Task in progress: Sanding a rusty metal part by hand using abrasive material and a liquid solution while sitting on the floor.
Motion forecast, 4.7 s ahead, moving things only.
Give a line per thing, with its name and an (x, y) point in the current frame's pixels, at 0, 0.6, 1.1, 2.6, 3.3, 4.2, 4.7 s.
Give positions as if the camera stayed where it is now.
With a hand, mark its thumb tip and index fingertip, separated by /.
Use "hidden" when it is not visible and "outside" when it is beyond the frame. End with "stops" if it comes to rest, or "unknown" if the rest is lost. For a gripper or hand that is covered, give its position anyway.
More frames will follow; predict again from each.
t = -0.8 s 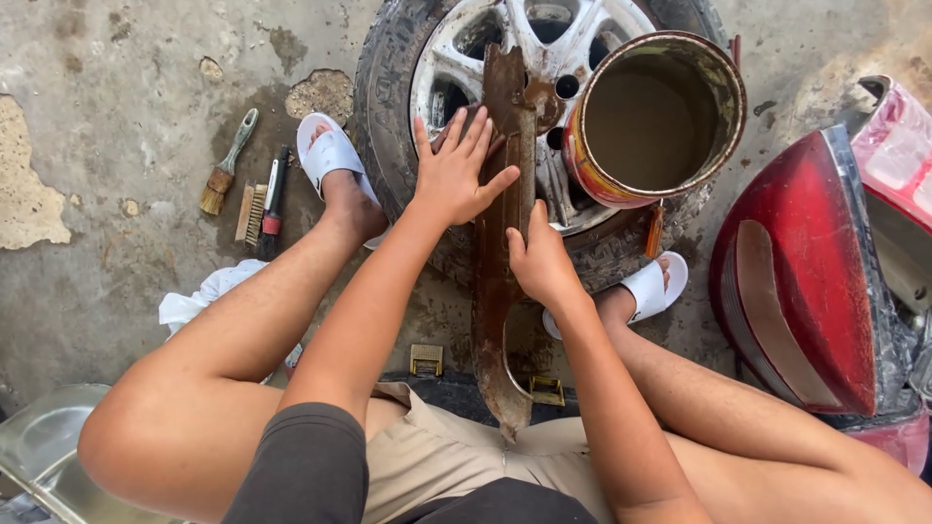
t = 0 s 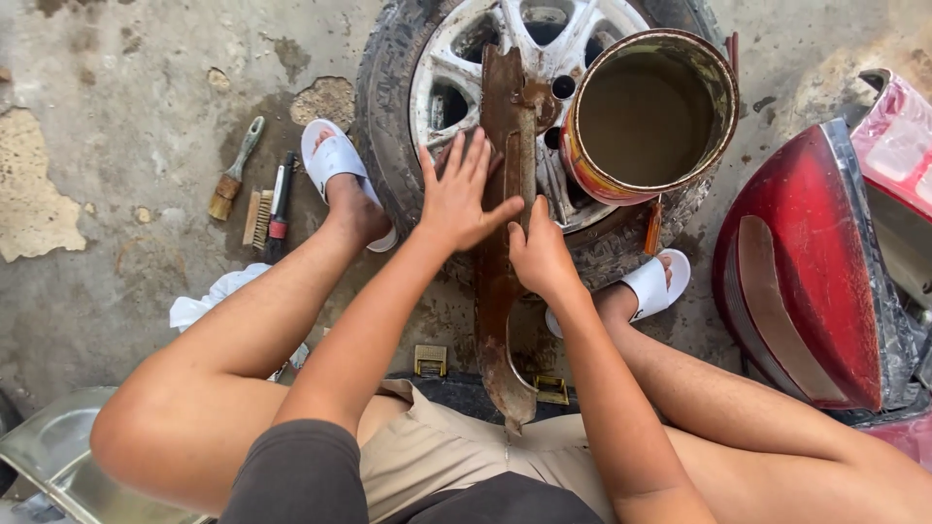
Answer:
dark sandpaper piece: (469, 163) (475, 221) (503, 179) (500, 91) (496, 79) (483, 88) (485, 92)
left hand: (523, 203)/(486, 145) (487, 244)/(482, 229) (514, 216)/(516, 192) (553, 108)/(500, 80) (563, 101)/(489, 64) (549, 113)/(487, 65) (551, 121)/(497, 72)
right hand: (514, 228)/(540, 200) (515, 233)/(546, 208) (510, 240)/(540, 216) (507, 231)/(537, 218) (505, 234)/(533, 221) (505, 233)/(528, 216) (505, 238)/(532, 222)

